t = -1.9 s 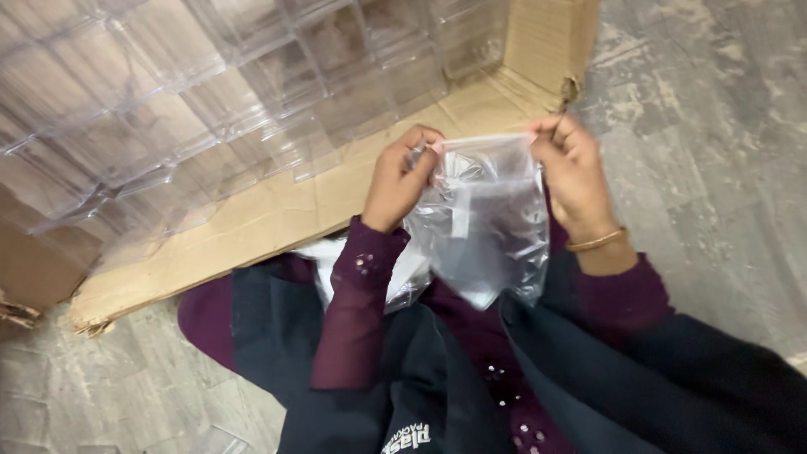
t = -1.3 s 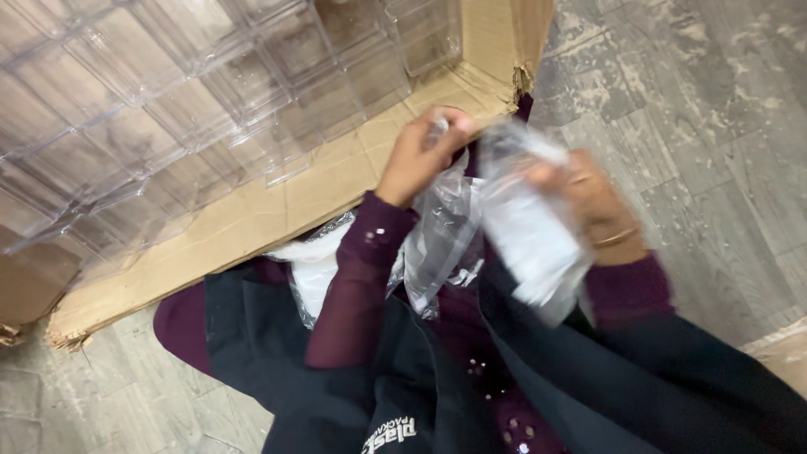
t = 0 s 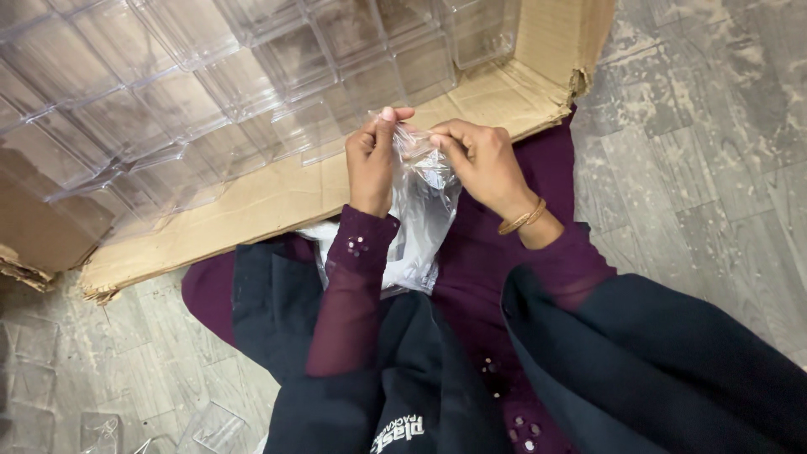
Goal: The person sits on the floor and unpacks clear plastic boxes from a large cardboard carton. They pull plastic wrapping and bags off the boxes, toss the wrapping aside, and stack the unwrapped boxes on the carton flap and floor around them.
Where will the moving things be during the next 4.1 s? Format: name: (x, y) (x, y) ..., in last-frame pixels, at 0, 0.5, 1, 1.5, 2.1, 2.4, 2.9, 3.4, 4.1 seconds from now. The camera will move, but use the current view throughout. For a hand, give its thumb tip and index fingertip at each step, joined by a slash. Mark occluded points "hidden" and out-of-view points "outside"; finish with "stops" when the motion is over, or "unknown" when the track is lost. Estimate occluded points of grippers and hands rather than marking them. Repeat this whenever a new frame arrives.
thin clear plastic bag: (420, 183) (419, 183) (401, 148) (383, 147) (488, 218) (600, 161) (694, 3) hidden hidden
thin clear plastic bag: hidden hidden hidden hidden hidden hidden hidden (385, 243) (320, 95)
clear plastic box: (483, 35) (483, 35) (483, 35) (483, 35) (483, 35) (483, 35) (483, 35) (481, 14) (484, 12)
left hand: (389, 113)/(411, 114) (389, 120)/(401, 116) (329, 153)/(329, 148) (325, 131)/(324, 120) (454, 126)/(446, 138) (428, 168)/(435, 162) (377, 189)/(391, 176) (388, 252)/(405, 245) (290, 136)/(261, 96)
right hand: (435, 140)/(433, 134) (431, 138)/(432, 138) (417, 86)/(408, 97) (405, 109)/(396, 92) (513, 156)/(483, 149) (635, 135)/(614, 140) (695, 45)/(726, 16) (455, 31)/outside (463, 36)/outside

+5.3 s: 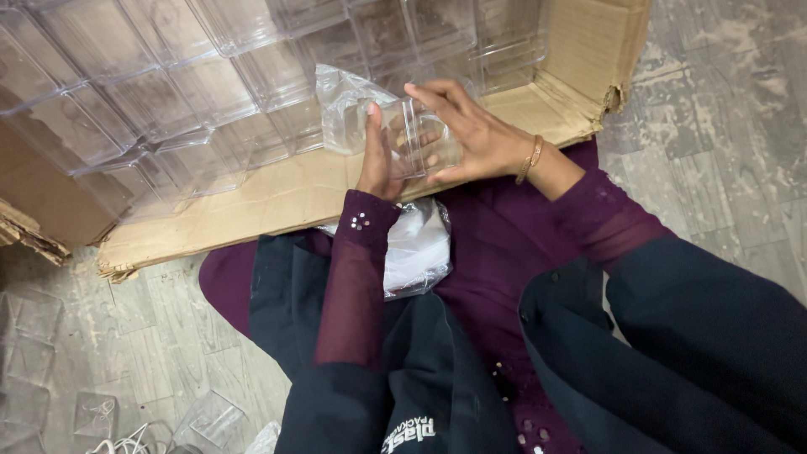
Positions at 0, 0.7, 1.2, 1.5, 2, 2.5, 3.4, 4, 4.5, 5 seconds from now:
thin clear plastic bag: (347, 107) (394, 85) (481, 120) (550, 179) (507, 222) (548, 235) (532, 194) (482, 211) (627, 208) hidden
clear plastic box: (422, 136) (520, 194) (552, 214) (552, 214) (552, 214) (552, 214) (523, 213) (486, 249) (620, 226) hidden
left hand: (367, 107)/(418, 108) (411, 98)/(424, 80) (445, 135)/(464, 114) (491, 147)/(494, 99) (499, 189)/(510, 184) (467, 182)/(471, 198) (505, 158)/(513, 147) (484, 116)/(475, 125) (407, 147)/(402, 145) (405, 139)/(401, 141)
right hand: (434, 183)/(409, 89) (516, 238)/(506, 135) (523, 143)/(533, 109) (511, 143)/(520, 137) (533, 166)/(520, 170) (692, 238)/(672, 211) (602, 165)/(596, 150) (545, 151)/(505, 142) (646, 176)/(644, 185) (691, 105)/(677, 99)

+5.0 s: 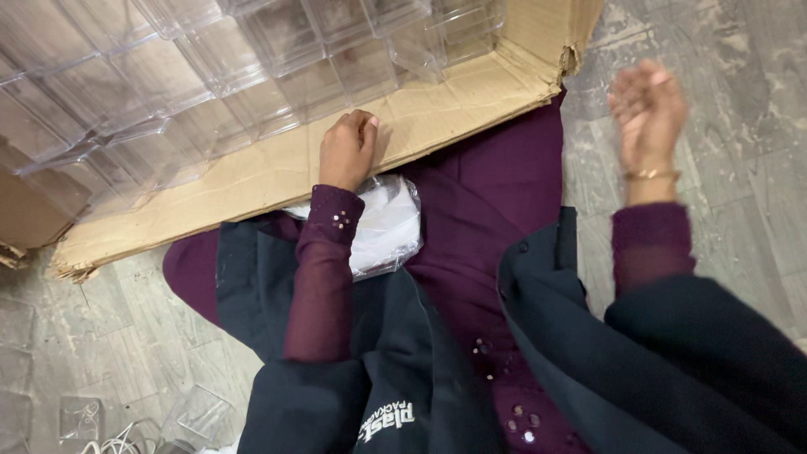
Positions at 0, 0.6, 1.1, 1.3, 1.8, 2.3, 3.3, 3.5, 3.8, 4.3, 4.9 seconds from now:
clear packet of white bags: (378, 227) (368, 231) (399, 168) (399, 176) (397, 182) (397, 186) (390, 216) (419, 209) stops
bunch of white plastic bags: hidden hidden (399, 171) (400, 179) (398, 184) (397, 185) (484, 120) (450, 151) (400, 189) (367, 203) (361, 208)
clear plastic box: hidden hidden hidden hidden hidden hidden hidden hidden hidden (472, 2) (375, 112)
left hand: (374, 120)/(371, 122) (300, 121)/(325, 123) (319, 175)/(341, 154) (365, 174)/(355, 156) (365, 180)/(356, 159) (368, 186)/(358, 158) (393, 243)/(394, 212) (341, 151)/(351, 115) (383, 112)/(393, 100) (352, 119)/(377, 99) (328, 91)/(374, 83)
right hand: (656, 67)/(643, 62) (393, 200)/(390, 189) (456, 115)/(468, 101) (455, 122)/(463, 74) (430, 130)/(412, 124) (412, 157)/(406, 137) outside (478, 44)/(472, 31) (406, 81)/(405, 76) outside (429, 80)/(434, 63)

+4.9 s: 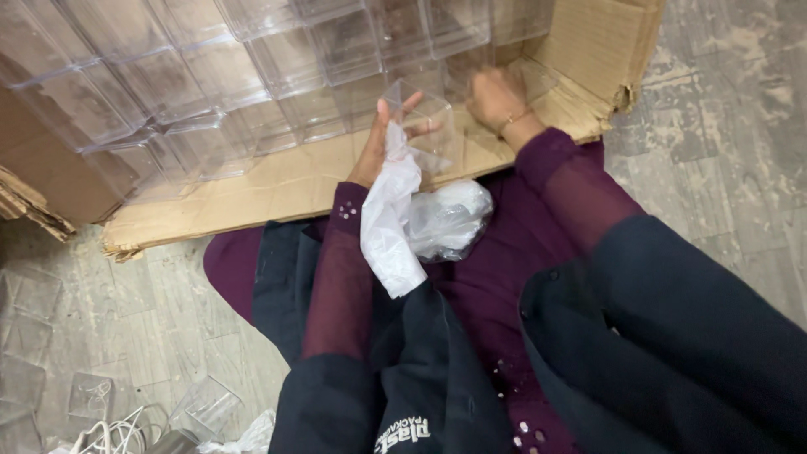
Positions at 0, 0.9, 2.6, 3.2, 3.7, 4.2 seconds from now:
bunch of white plastic bags: (391, 217) (389, 229) (420, 195) (420, 202) (427, 204) (409, 203)
clear plastic box: (421, 126) (436, 131) (421, 101) stops
left hand: (376, 101)/(417, 98) (397, 114)/(427, 108) (398, 116)/(388, 115) (406, 114)/(388, 111) (415, 117)/(396, 108) (388, 100)/(392, 79)
right hand: (467, 100)/(474, 84) (447, 180)/(435, 77) (451, 28)/outside (445, 95)/(448, 71) (477, 39)/(468, 33) unknown

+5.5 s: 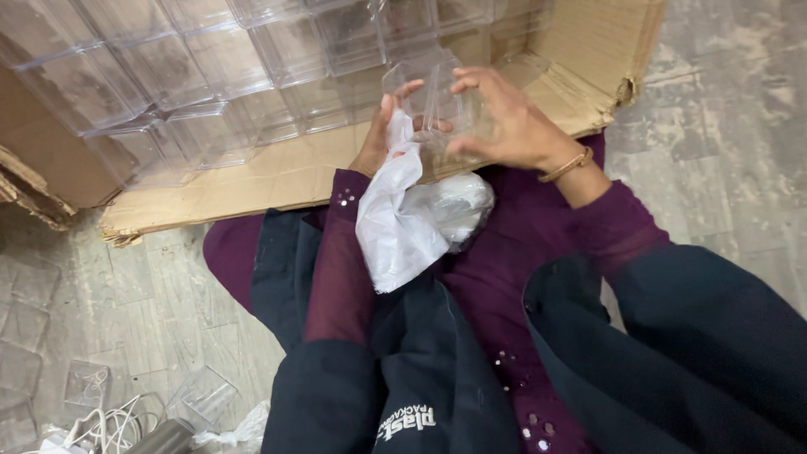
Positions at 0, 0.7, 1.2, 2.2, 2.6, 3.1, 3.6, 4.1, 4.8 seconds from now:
bunch of white plastic bags: (393, 221) (401, 223) (400, 224) (395, 213) (393, 180) (453, 182) (449, 182) (453, 177) (440, 189)
clear plastic box: (435, 101) (440, 107) (439, 108) (447, 95) (437, 81) stops
left hand: (382, 95)/(422, 82) (404, 106)/(430, 94) (414, 111)/(436, 98) (404, 126)/(392, 76) (358, 96)/(388, 69) (421, 112)/(437, 86) (440, 105)/(439, 94) (445, 109)/(449, 97) (440, 114)/(444, 128)
right hand: (461, 137)/(463, 90) (458, 165)/(440, 56) (453, 170)/(434, 69) (462, 151)/(453, 65) (442, 121)/(445, 85) (461, 123)/(463, 120) (471, 143)/(479, 122) (492, 125)/(499, 97) (463, 189)/(465, 147)

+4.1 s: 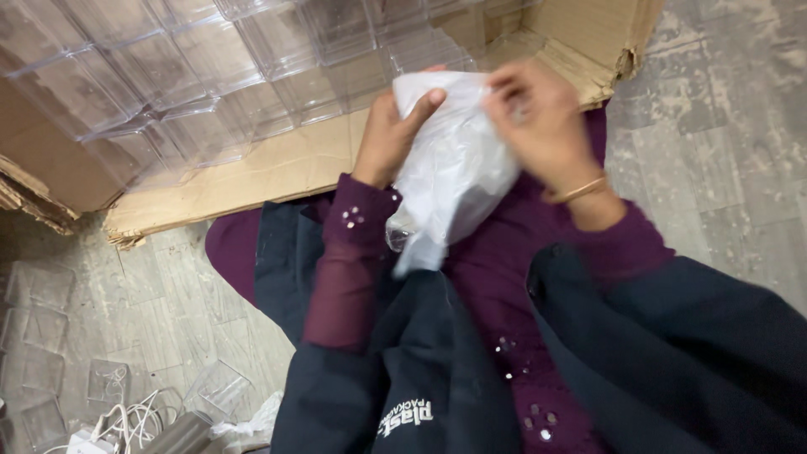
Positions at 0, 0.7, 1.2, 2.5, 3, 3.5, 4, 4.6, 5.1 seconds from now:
bunch of white plastic bags: (450, 164) (437, 176) (452, 177) (433, 204) (442, 201) (420, 188) (443, 168) (440, 173) (334, 159)
thin clear plastic bag: hidden hidden (473, 161) (517, 178) (493, 195) (647, 178) hidden hidden hidden
left hand: (439, 94)/(443, 81) (434, 99)/(439, 114) (446, 112)/(447, 101) (423, 102)/(429, 97) (460, 91)/(458, 84) (405, 91)/(417, 87) (415, 73)/(433, 72) (432, 99)/(434, 82) (296, 102)/(296, 99)
right hand: (488, 108)/(493, 78) (459, 175)/(460, 132) (472, 115)/(474, 107) (515, 72)/(506, 61) (514, 113)/(485, 125) (684, 119)/(680, 126) (679, 20)/(684, 12) (464, 100)/(466, 91) (485, 70)/(481, 40)

